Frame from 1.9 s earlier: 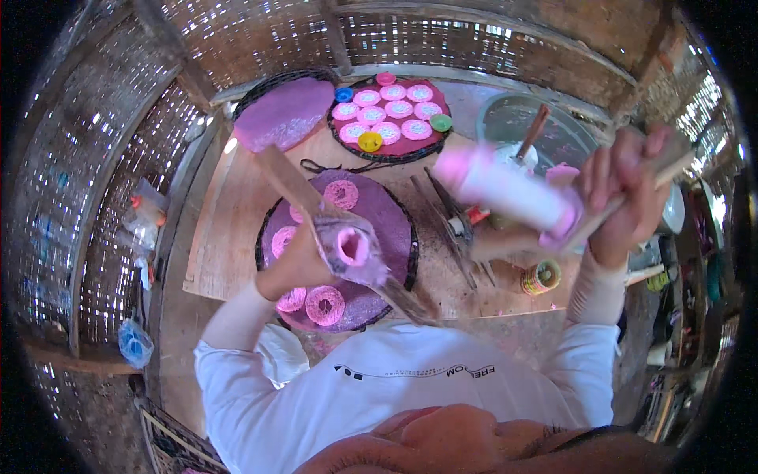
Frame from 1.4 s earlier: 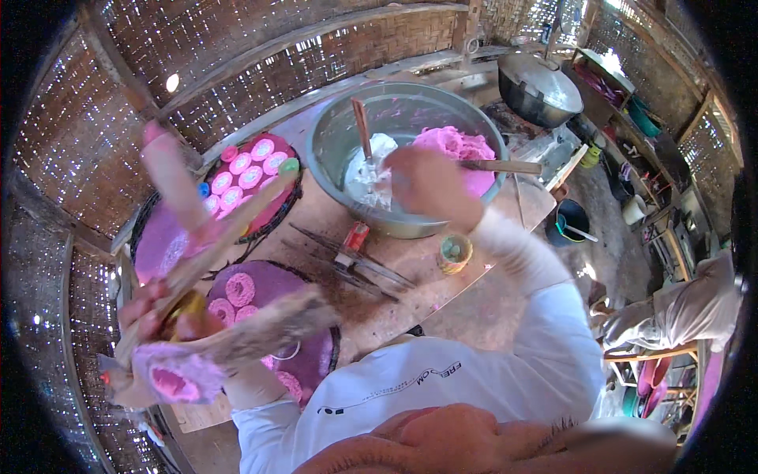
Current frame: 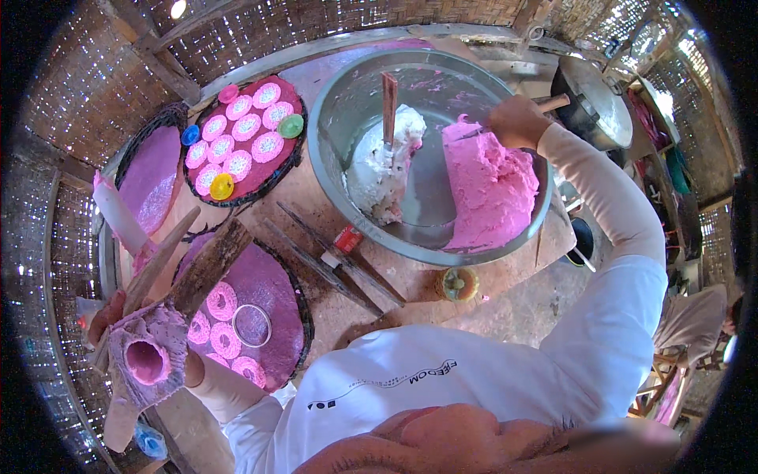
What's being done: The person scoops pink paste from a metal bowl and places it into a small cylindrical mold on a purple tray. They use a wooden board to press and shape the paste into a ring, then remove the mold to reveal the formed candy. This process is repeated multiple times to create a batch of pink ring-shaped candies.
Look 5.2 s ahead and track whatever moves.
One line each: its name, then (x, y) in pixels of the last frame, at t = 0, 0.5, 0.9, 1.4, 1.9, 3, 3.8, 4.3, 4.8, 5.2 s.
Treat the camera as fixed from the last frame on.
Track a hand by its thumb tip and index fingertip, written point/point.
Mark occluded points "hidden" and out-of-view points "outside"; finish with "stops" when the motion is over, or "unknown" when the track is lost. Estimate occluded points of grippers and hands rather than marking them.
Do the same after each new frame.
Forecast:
wooden press handle with brass barrel: (154, 347) (168, 334) (256, 273) (260, 265) (217, 247) (133, 348) (221, 355) (239, 337) (238, 265) (270, 240)
wooden press handle with white plunger: (148, 263) (169, 262) (190, 231) (184, 226) (162, 243) (244, 373) (254, 372) (253, 320) (274, 247) (311, 232)
wooden-handled spatula for pink paste: (509, 118) (542, 191) (429, 282) (293, 342) (314, 289) (539, 187) stops
round purple tray with black rim: (246, 314) (246, 314) (246, 314) (246, 314) (246, 314) (246, 314) (246, 314) (246, 314) (253, 304) (238, 297)
left hand: (138, 308)/(119, 308) (174, 299)/(127, 283) (279, 276)/(248, 238) (258, 249)/(244, 225) (152, 244)/(181, 217) (167, 363)/(139, 333) (242, 358)/(217, 337) (249, 341)/(237, 335) (196, 351)/(189, 352) (183, 325)/(181, 324)
right hand: (506, 131)/(502, 128) (534, 204)/(529, 196) (504, 263)/(493, 242) (343, 324)/(317, 300) (353, 296)/(347, 273) (270, 280)/(202, 346) (258, 393)/(199, 283) (288, 375)/(263, 323) (298, 320)/(275, 284) (319, 314)/(301, 263)

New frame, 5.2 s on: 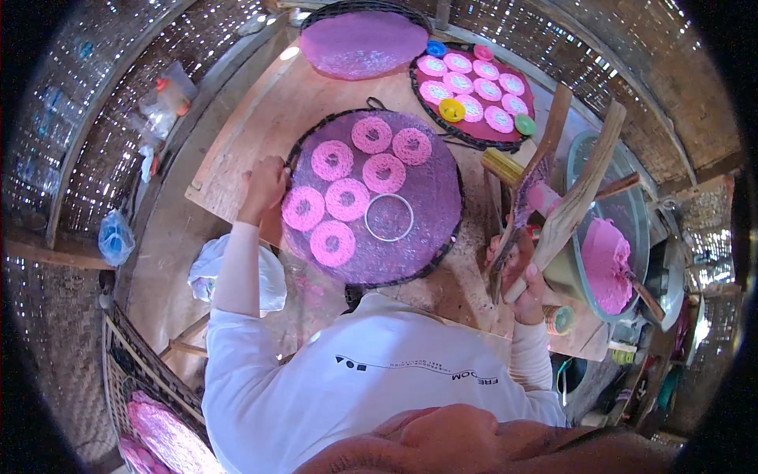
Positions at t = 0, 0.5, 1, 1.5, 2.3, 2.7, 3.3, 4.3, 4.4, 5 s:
wooden press handle with brass barrel: (523, 190) (391, 171) (370, 192) (364, 196) (351, 194) (385, 182) (299, 176) (265, 211) (266, 211) (334, 237)
wooden press handle with white plunger: (566, 213) (448, 173) (401, 165) (389, 177) (367, 173) (412, 165) (295, 136) (249, 175) (250, 175) (355, 205)
white ring mold: (388, 217) (388, 217) (388, 217) (388, 217) (388, 217) (388, 217) (383, 205) (361, 245) (357, 243) (353, 247)
left hand: (287, 173)/(282, 170) (282, 20)/outside (281, 113)/(309, 100) (287, 120)/(300, 130) (266, 126)/(276, 139) (271, 120)/(326, 90) (319, 171)/(302, 153) (281, 207)/(259, 185) (284, 206)/(264, 186) (187, 180)/(238, 133)
right hand: (532, 268)/(512, 222) (486, 243)/(453, 206) (445, 174)/(431, 206) (428, 189)/(423, 219) (402, 183)/(432, 208) (438, 176)/(454, 205) (395, 222)/(381, 179) (383, 267)/(342, 219) (379, 255)/(347, 200) (417, 214)/(414, 243)

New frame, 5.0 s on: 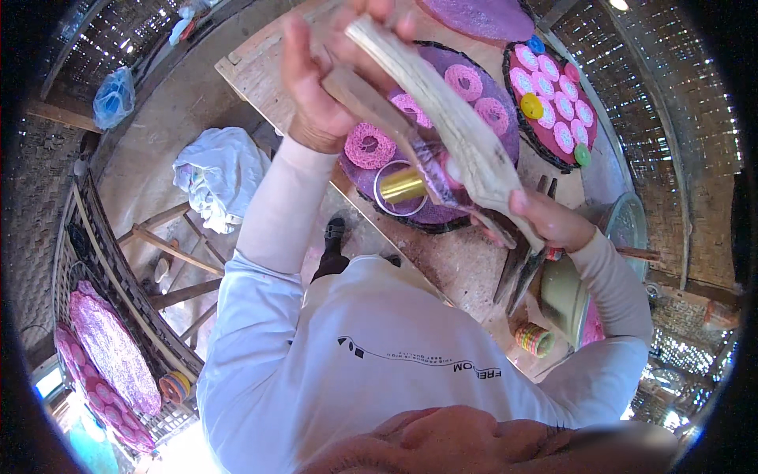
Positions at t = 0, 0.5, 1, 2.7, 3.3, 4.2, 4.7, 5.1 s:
wooden press handle with brass barrel: (428, 174) (394, 183) (379, 151) (330, 133) (349, 145) (506, 165) (463, 206) (545, 214)
wooden press handle with white plunger: (471, 152) (420, 164) (428, 157) (339, 93) (371, 108) (581, 231) (651, 343) (625, 161)
white ring mold: (400, 188) (400, 188) (400, 188) (476, 190) (463, 193) (495, 160) stops
left hand: (268, 23)/(379, 1) (305, 70)/(313, 97) (315, 75)/(314, 103) (367, 126)/(360, 107) (395, 142)/(386, 113) (499, 213)/(552, 168) (466, 253)/(495, 218) (589, 177)/(618, 146)
right hand: (508, 191)/(477, 216) (452, 200)/(468, 224) (457, 193)/(490, 201) (472, 205)/(509, 148) (450, 211)/(492, 164) (662, 133)/(650, 91) (697, 346)/(700, 338) (526, 176)/(521, 162)

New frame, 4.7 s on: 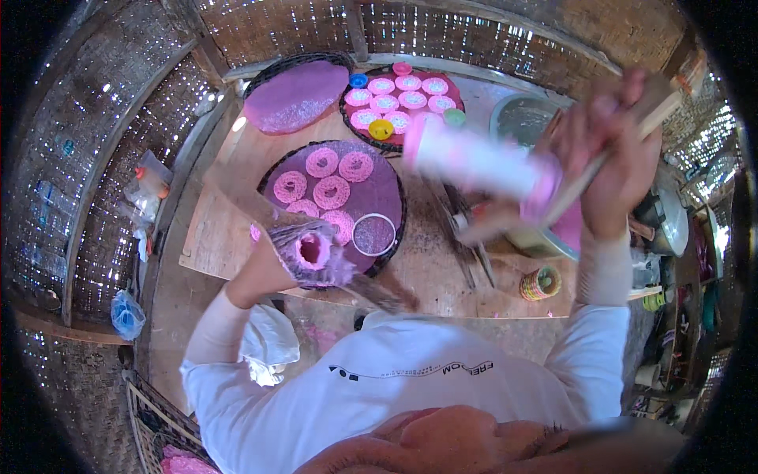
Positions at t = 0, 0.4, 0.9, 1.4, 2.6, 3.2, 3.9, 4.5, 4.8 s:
wooden press handle with brass barrel: (310, 252) (266, 233) (194, 270) (191, 247) (348, 176) (307, 196) (470, 162) (438, 145) (422, 126)
wooden press handle with white plunger: (539, 190) (307, 147) (211, 200) (217, 185) (367, 125) (333, 141) (444, 110) (399, 110) (384, 96)
wooden-handled spatula for pink paste: (627, 223) (627, 223) (627, 223) (627, 223) (595, 166) (580, 207) (553, 179) (522, 189) (533, 207)
left hand: (342, 277)/(343, 241) (306, 180)/(265, 165) (194, 227)/(176, 221) (194, 214)/(173, 208) (355, 142)/(329, 122) (317, 154)/(299, 144) (475, 152)/(461, 121) (436, 127)/(415, 117) (411, 115)/(399, 99)
right hand: (603, 115)/(598, 105) (386, 187)/(380, 181) (394, 182)/(395, 184) (442, 137)/(443, 134) (581, 170)/(583, 172) (568, 215)/(570, 215) (568, 203)/(559, 180) (532, 218)/(532, 198) (556, 236)/(554, 216)

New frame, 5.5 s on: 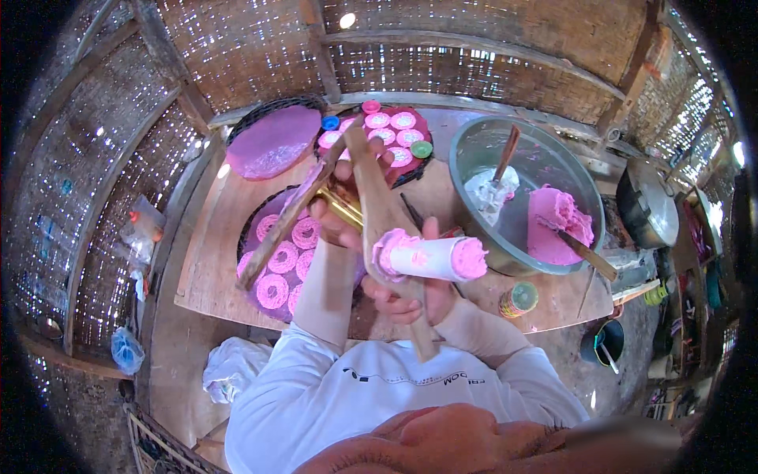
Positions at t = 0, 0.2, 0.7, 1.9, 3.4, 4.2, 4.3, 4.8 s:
wooden press handle with brass barrel: (310, 196) (316, 209) (366, 271) (426, 214) (260, 302) (281, 311) (288, 308) (266, 310)
wooden press handle with white plunger: (397, 252) (461, 225) (404, 248) (456, 216) (264, 271) (285, 289) (290, 284) (274, 292)
white ring mold: (343, 235) (343, 235) (343, 235) (342, 236) (284, 314) stops
left hand: (324, 205)/(339, 174) (343, 214)/(333, 192) (391, 287)/(380, 262) (382, 242)/(370, 228) (173, 288)/(183, 248) (211, 291)/(220, 295) (217, 289)/(225, 293) (200, 291)/(210, 300)
right hand: (450, 222)/(357, 248) (493, 207)/(433, 211) (392, 297)/(406, 202) (448, 274)/(438, 262) (299, 251)/(311, 282) (313, 274)/(339, 297) (318, 270)/(346, 291) (306, 288)/(344, 289)

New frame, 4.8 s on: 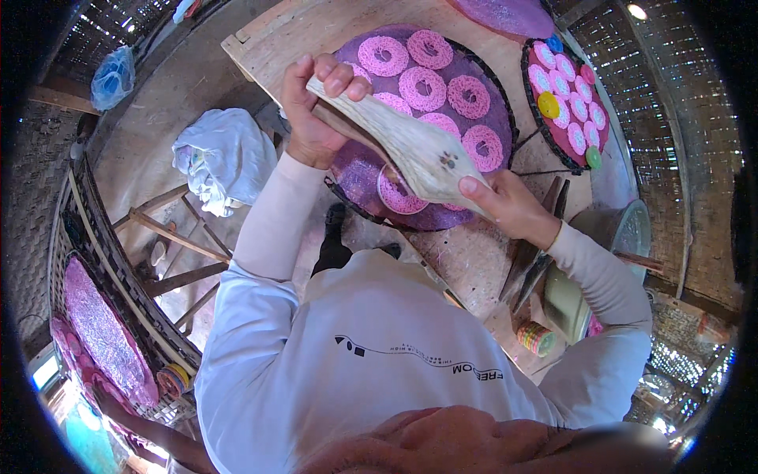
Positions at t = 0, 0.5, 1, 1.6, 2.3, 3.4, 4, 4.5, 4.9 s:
wooden press handle with brass barrel: (388, 164) (452, 161) (353, 151) (323, 149) (314, 146) (286, 147) (247, 147) (291, 151) (347, 155)
wooden press handle with white plunger: (424, 155) (495, 154) (354, 95) (321, 100) (312, 100) (277, 106) (228, 115) (325, 111) (391, 121)
white ring mold: (403, 187) (403, 187) (411, 188) (408, 186) (408, 187) (403, 177) (350, 161) stops
left hand: (308, 58)/(313, 83) (393, 138)/(450, 97) (384, 147)/(372, 112) (351, 152)/(342, 122) (345, 151)/(332, 121) (319, 147)/(304, 124) (275, 144)/(260, 127) (349, 142)/(331, 103) (192, 43)/(242, 39)
right hand: (461, 186)/(474, 212) (523, 194)/(510, 225) (435, 201)/(437, 163) (439, 185)/(431, 166) (434, 174)/(434, 165) (404, 211)/(422, 132) (378, 178)/(363, 132) (451, 131)/(416, 110) (444, 146)/(430, 188)

